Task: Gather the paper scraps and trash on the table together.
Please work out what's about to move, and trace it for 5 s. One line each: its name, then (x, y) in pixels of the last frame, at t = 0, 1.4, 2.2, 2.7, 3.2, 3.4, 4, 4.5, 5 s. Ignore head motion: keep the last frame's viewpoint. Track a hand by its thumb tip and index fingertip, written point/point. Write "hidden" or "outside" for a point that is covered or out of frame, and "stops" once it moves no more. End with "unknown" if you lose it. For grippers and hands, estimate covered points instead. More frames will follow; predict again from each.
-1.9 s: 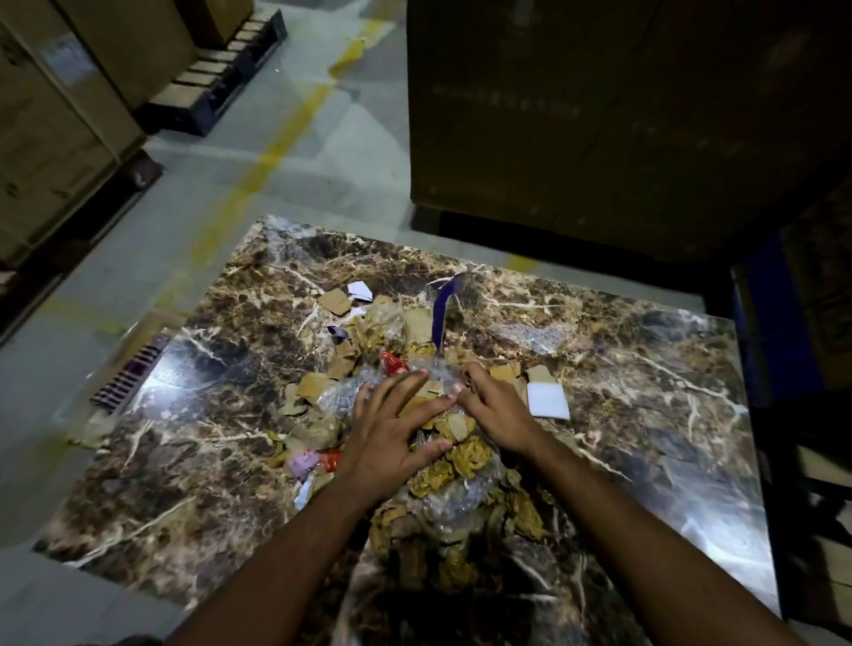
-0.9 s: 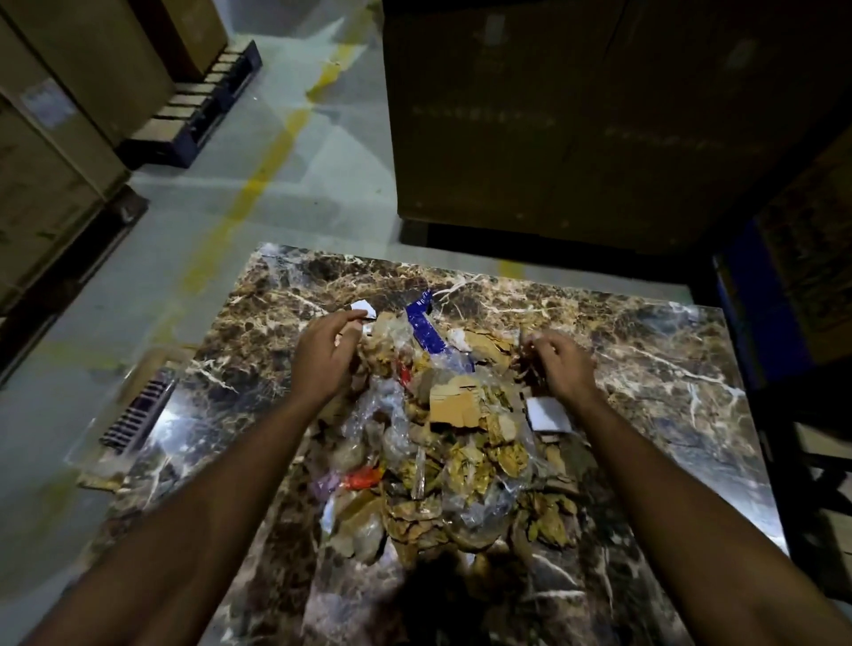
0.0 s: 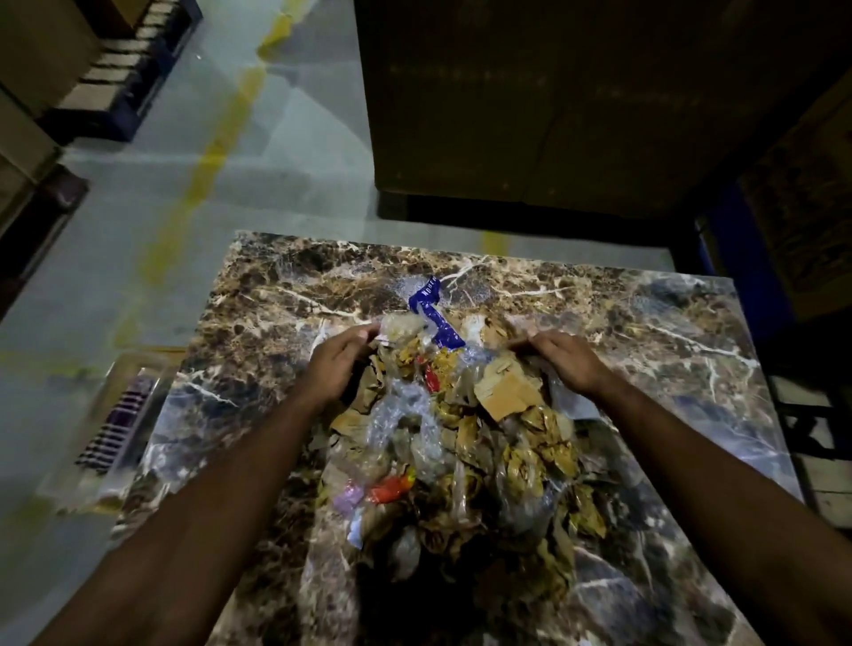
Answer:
pile of paper, cardboard and plastic scraps: (453, 440) (475, 476) (486, 423) (493, 430) (489, 434) (487, 441) (506, 435) (487, 410) (491, 432)
bunch of crumpled brown paper and tape: hidden hidden hidden hidden hidden hidden (522, 393) (499, 388) (500, 386)
left hand: (363, 334)/(380, 327) (344, 496)/(319, 454) (423, 437)/(409, 401) (440, 532)/(395, 482) (335, 428)/(314, 401) (393, 462)/(371, 422) (481, 349)/(475, 321) (476, 381)/(484, 352) (461, 378)/(470, 352)
right hand: (531, 337)/(513, 344) (638, 506)/(646, 453) (541, 407)/(550, 351) (548, 541)/(590, 511) (653, 498)/(655, 476) (583, 504)/(613, 464) (578, 355)/(563, 334) (501, 379)/(504, 357) (516, 382)/(527, 355)

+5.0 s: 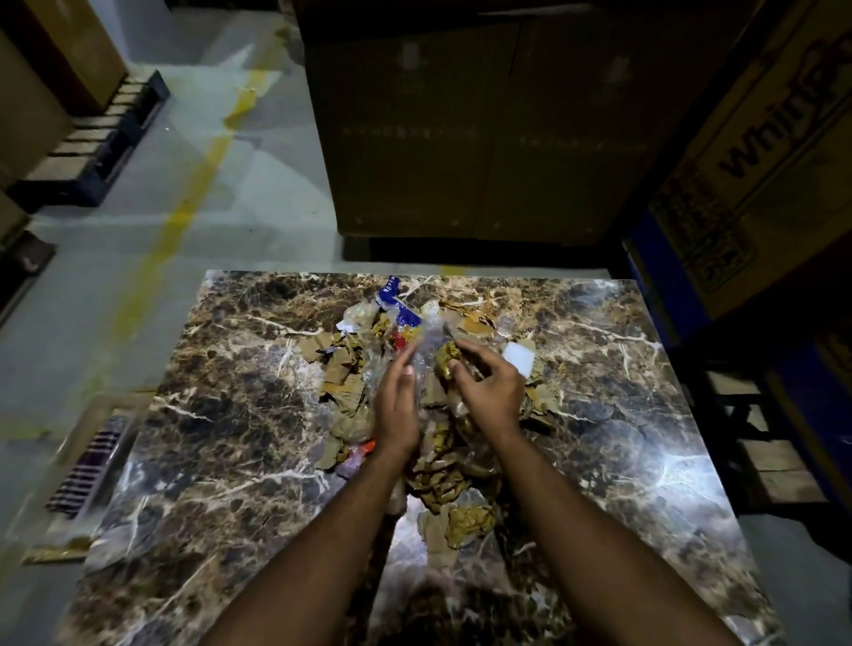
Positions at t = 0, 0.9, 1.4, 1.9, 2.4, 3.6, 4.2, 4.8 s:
pile of paper, cardboard and plastic scraps: (429, 400) (392, 438) stops
bunch of crumpled brown paper and tape: (439, 370) (497, 349) (493, 341) (488, 356) (492, 367) (593, 330) (494, 345) (500, 357)
left hand: (406, 366)/(413, 345) (471, 327)/(461, 280) (492, 323)/(481, 280) (482, 329)/(489, 334) (471, 316)/(500, 294) (455, 345)/(465, 344) (490, 339)/(484, 326) (506, 361)/(506, 350)
right hand: (452, 365)/(459, 342) (528, 318)/(532, 301) (518, 300)/(489, 306) (505, 310)/(486, 306) (464, 335)/(482, 315) (595, 368)/(630, 339) (495, 344)/(534, 298) (538, 331)/(524, 294)

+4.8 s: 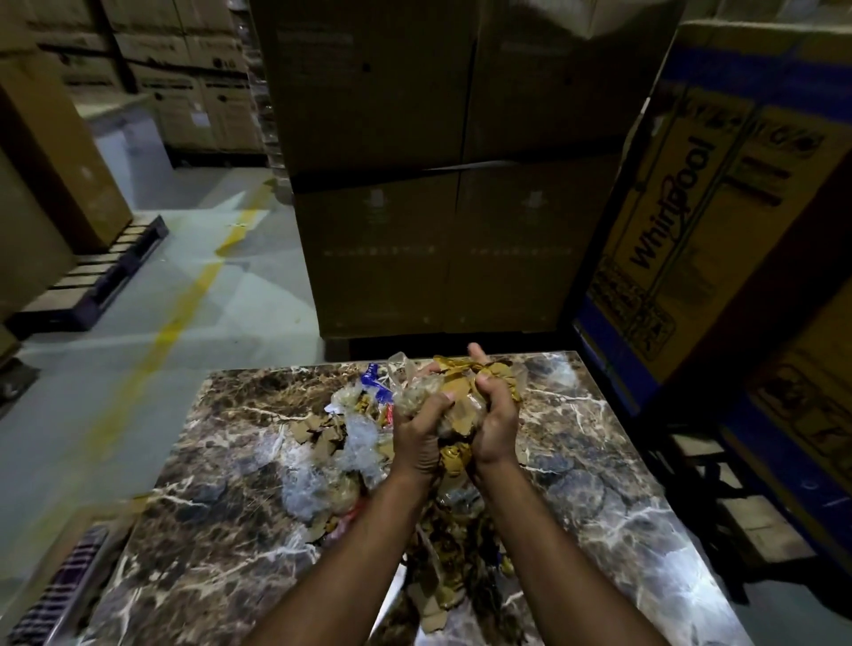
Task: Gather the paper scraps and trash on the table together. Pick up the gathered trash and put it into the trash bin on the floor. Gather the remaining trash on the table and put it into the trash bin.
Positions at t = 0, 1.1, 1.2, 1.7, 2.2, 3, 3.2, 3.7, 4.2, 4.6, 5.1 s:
bunch of crumpled brown paper and tape: (457, 402) (175, 576) outside hidden outside outside outside hidden hidden hidden hidden
left hand: (456, 396)/(459, 394) (138, 585)/(152, 577) outside unknown
right hand: (477, 375)/(466, 352) (169, 551)/(163, 578) outside unknown

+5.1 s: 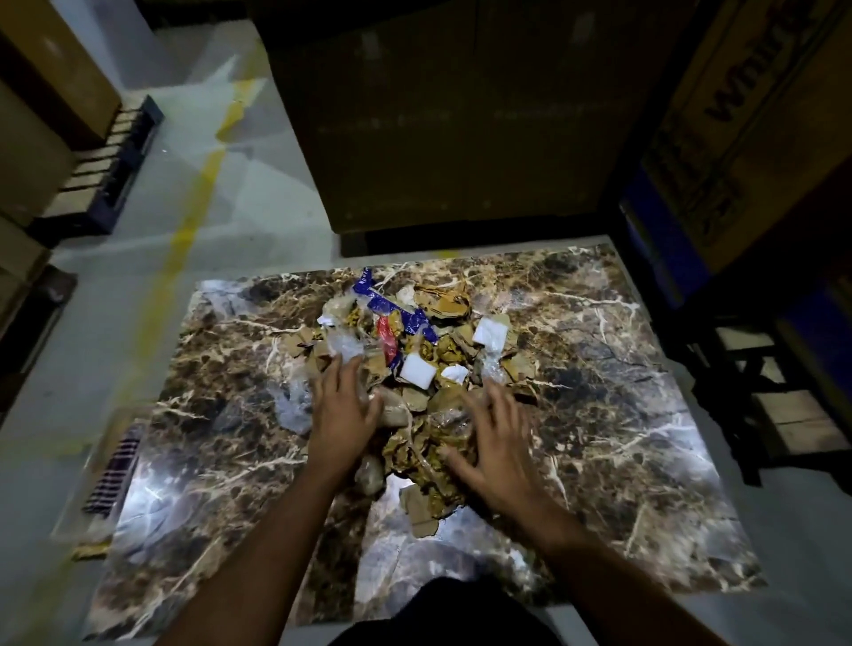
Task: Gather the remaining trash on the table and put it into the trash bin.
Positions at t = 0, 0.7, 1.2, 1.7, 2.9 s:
pile of paper, cardboard and plastic scraps: (415, 380) (386, 369) (349, 364) (250, 402) (250, 402)
bunch of clear plastic and brown scraps: hidden (395, 408) (400, 382) (406, 381) (398, 367)
small white paper square: (418, 372) (418, 372) (425, 343) (425, 347) hidden
left hand: (380, 393)/(356, 358) (387, 419)/(381, 385) (360, 365)/(346, 332) (388, 367)/(380, 355) (375, 352)/(371, 346)
right hand: (439, 442)/(459, 387) (409, 443)/(413, 409) (442, 392)/(441, 375) (439, 376)/(438, 374) (372, 361)/(397, 344)

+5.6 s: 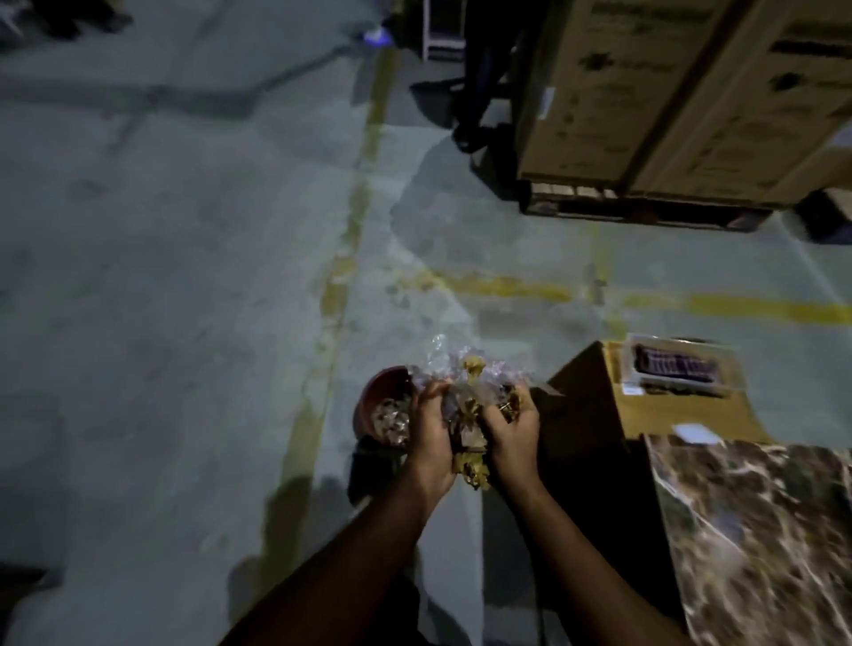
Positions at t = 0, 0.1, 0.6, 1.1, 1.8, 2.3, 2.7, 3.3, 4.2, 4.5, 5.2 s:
bunch of clear plastic and brown scraps: hidden hidden hidden (394, 387) (401, 399) (412, 401) (412, 401) (412, 401) hidden hidden hidden
small white paper square: (696, 434) (696, 434) (696, 434) (696, 434) (696, 434) (696, 434) (696, 434) outside outside outside hidden

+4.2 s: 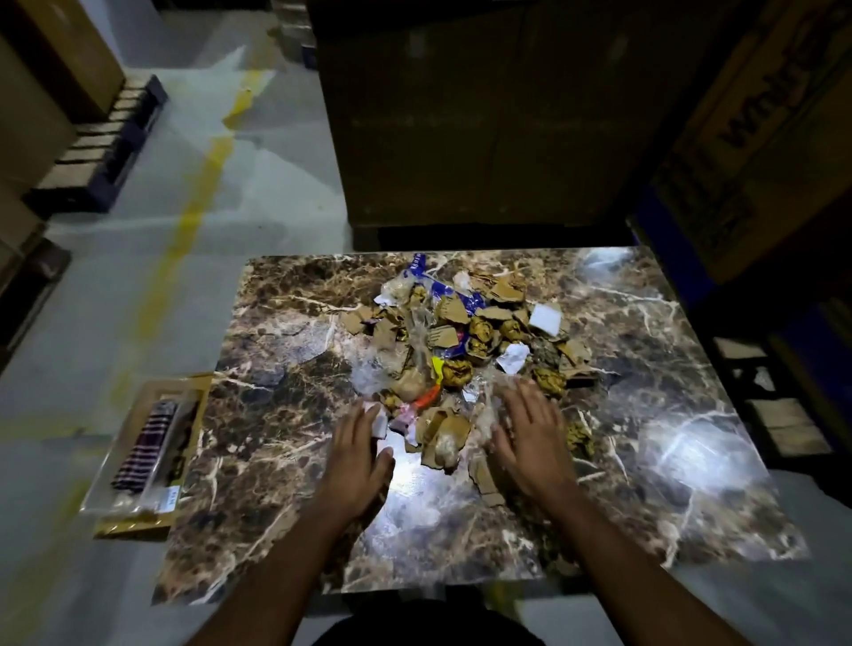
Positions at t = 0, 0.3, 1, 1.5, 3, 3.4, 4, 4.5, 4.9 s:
pile of paper, cardboard and plastic scraps: (453, 360) (458, 363) (471, 357) (481, 338) stops
bunch of pink, red and yellow wrappers and scraps: hidden hidden (453, 433) (470, 413) (468, 361) (478, 366) (522, 347) (511, 330) (480, 321)
left hand: (389, 443)/(375, 410) (390, 456)/(376, 420) (428, 426)/(410, 394) (461, 432)/(459, 410) (443, 377)/(465, 370) (459, 345)/(442, 334) (510, 310)/(525, 311) (509, 302)/(493, 310) (461, 297)/(455, 299)
right hand: (498, 421)/(507, 383) (536, 443)/(554, 413) (486, 433)/(499, 397) (478, 424)/(484, 396) (460, 392)/(480, 392) (499, 386)/(502, 366) (536, 344)/(539, 322) (514, 325)/(513, 298) (579, 309)/(564, 302)

